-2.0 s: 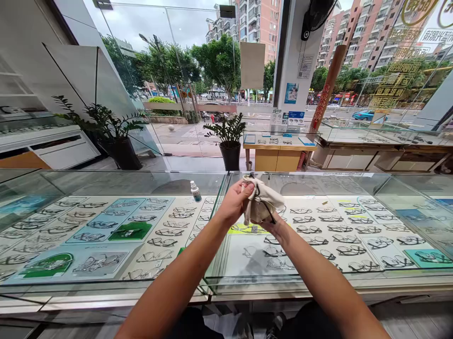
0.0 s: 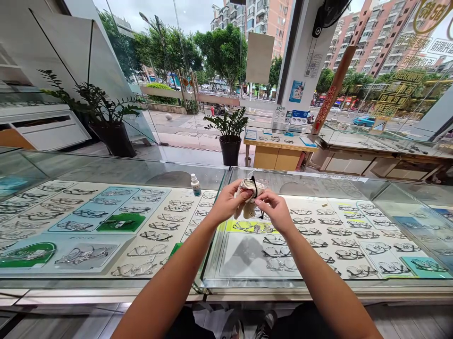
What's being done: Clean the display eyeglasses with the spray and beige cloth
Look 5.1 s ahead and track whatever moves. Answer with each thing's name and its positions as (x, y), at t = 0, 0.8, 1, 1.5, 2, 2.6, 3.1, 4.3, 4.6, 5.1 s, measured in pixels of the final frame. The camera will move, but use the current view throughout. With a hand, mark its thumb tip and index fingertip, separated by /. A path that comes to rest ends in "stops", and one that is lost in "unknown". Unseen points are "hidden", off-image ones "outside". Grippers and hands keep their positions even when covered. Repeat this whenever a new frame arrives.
beige cleaning cloth: (247, 199) (247, 200) (251, 202) (249, 198) (243, 202) (243, 203) (242, 202) (248, 197) (244, 203) (261, 214)
black half-rim eyeglasses: (256, 194) (258, 194) (257, 193) (257, 194) (254, 196) (255, 199) (255, 199) (256, 198) (254, 200) (272, 190)
left hand: (253, 192)/(252, 191) (258, 194)/(260, 190) (256, 192)/(257, 189) (258, 194)/(260, 189) (251, 186)/(252, 191) (250, 187)/(250, 193) (250, 186)/(250, 194) (257, 194)/(256, 189) (249, 182)/(252, 191) (262, 195)/(266, 206)
right hand: (255, 201)/(256, 205) (258, 199)/(258, 205) (256, 199)/(257, 205) (257, 198)/(259, 202) (253, 201)/(249, 205) (253, 203)/(253, 208) (254, 203)/(251, 207) (256, 201)/(252, 205) (253, 204)/(249, 207) (271, 189)/(267, 194)

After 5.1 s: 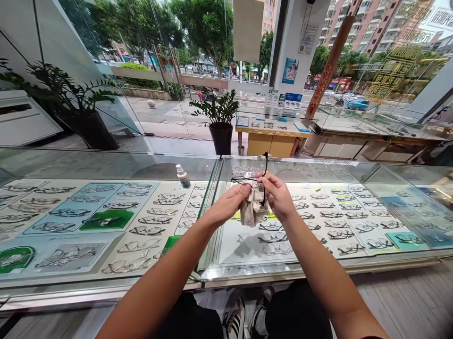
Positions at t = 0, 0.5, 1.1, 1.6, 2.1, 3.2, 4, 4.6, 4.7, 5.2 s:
beige cleaning cloth: (253, 204) (250, 202) (248, 207) (220, 172) hidden hidden hidden hidden hidden hidden
black half-rim eyeglasses: (264, 179) (261, 177) (261, 178) (271, 173) (258, 170) (252, 162) (252, 124) (254, 126) (254, 127) (258, 127)
left hand: (253, 185)/(258, 196) (258, 189)/(259, 187) (253, 181)/(255, 189) (216, 168)/(219, 167) (230, 178)/(224, 165) (246, 166)/(224, 149) (249, 134)/(218, 109) (250, 135)/(220, 110) (251, 136)/(219, 110) (250, 137)/(222, 114)
right hand: (262, 178)/(258, 184) (256, 181)/(251, 184) (260, 179)/(256, 181) (272, 172)/(271, 176) (268, 174)/(266, 181) (260, 172)/(281, 151) (266, 137)/(287, 114) (267, 136)/(286, 117) (267, 137)/(288, 116) (269, 136)/(293, 114)

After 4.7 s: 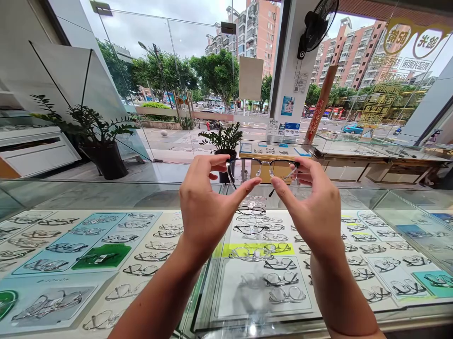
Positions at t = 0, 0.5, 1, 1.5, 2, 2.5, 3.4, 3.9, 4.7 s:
black half-rim eyeglasses: (262, 170) (266, 170) (267, 170) (266, 166) (268, 168) (256, 170) (262, 179) (260, 171) (261, 180)
left hand: (260, 179)/(232, 158) (259, 179)/(233, 159) (260, 180)/(234, 159) (256, 180)/(228, 152) (259, 178)/(233, 154) (259, 184)/(246, 155) (263, 195)/(247, 152) (264, 179)/(262, 184) (260, 183)/(256, 188)
right hand: (275, 179)/(291, 159) (276, 179)/(296, 158) (277, 180)/(296, 158) (309, 159)/(301, 162) (305, 158)/(296, 157) (278, 173)/(274, 171) (267, 185)/(264, 188) (264, 178)/(258, 180) (267, 182)/(271, 183)

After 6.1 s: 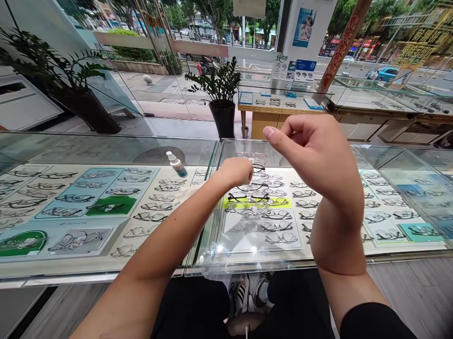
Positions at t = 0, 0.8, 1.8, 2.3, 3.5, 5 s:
thin dark-framed eyeglasses: (251, 185) (253, 164) hidden (224, 83) (223, 88) (221, 157)
left hand: (246, 183)/(248, 183) (251, 164)/(248, 166) (242, 104)/(237, 113) (241, 116)/(232, 126) (233, 107)/(224, 120) (241, 141)/(240, 146)
right hand: (255, 130)/(290, 155) (269, 124)/(290, 152) (258, 116)/(260, 124) (290, 105)/(283, 109) (248, 132)/(249, 119) (236, 152)/(232, 150)

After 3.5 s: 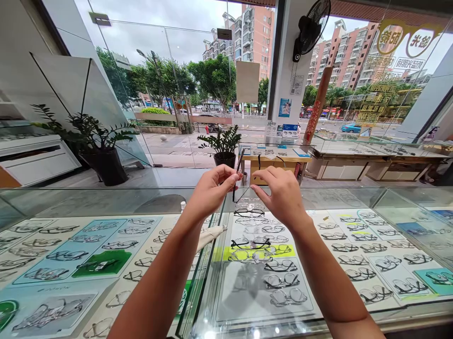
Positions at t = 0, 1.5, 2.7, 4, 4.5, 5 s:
thin dark-framed eyeglasses: (245, 175) (248, 199) (272, 211) (252, 219) (251, 225) (253, 223)
small spray bottle: (183, 207) (183, 207) (212, 209) (233, 233) (230, 232) (206, 219)
left hand: (244, 174)/(237, 180) (249, 193)/(247, 196) (226, 209)/(223, 204) (244, 224)/(232, 242) (237, 218)/(232, 241) (206, 203)/(212, 224)
right hand: (252, 185)/(253, 177) (245, 200)/(242, 199) (263, 211)/(259, 212) (252, 221)/(247, 229) (248, 228)/(245, 239) (250, 225)/(247, 236)

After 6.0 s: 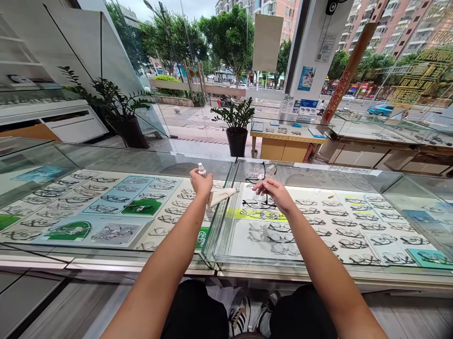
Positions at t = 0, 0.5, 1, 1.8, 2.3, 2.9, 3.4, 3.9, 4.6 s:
beige cleaning cloth: (220, 195) (235, 189) (227, 184) (253, 183) (258, 182) (251, 180) (247, 181) (252, 180) (250, 177)
thin dark-framed eyeglasses: (264, 182) (265, 182) (266, 181) (261, 183) (259, 186) (257, 187) (256, 183) (256, 182) (252, 188)
left hand: (211, 175)/(199, 170) (234, 197)/(235, 188) (228, 167)/(227, 171) (251, 175)/(247, 176) (251, 177)/(249, 179) (250, 175)/(250, 177) (252, 180)/(251, 178) (253, 177)/(249, 187) (254, 175)/(251, 182)
right hand: (263, 181)/(259, 189) (263, 181)/(258, 188) (264, 181)/(259, 188) (257, 185)/(254, 194) (255, 188)/(251, 198) (253, 189)/(250, 199) (256, 185)/(251, 195) (255, 185)/(251, 195) (250, 189)/(246, 199)

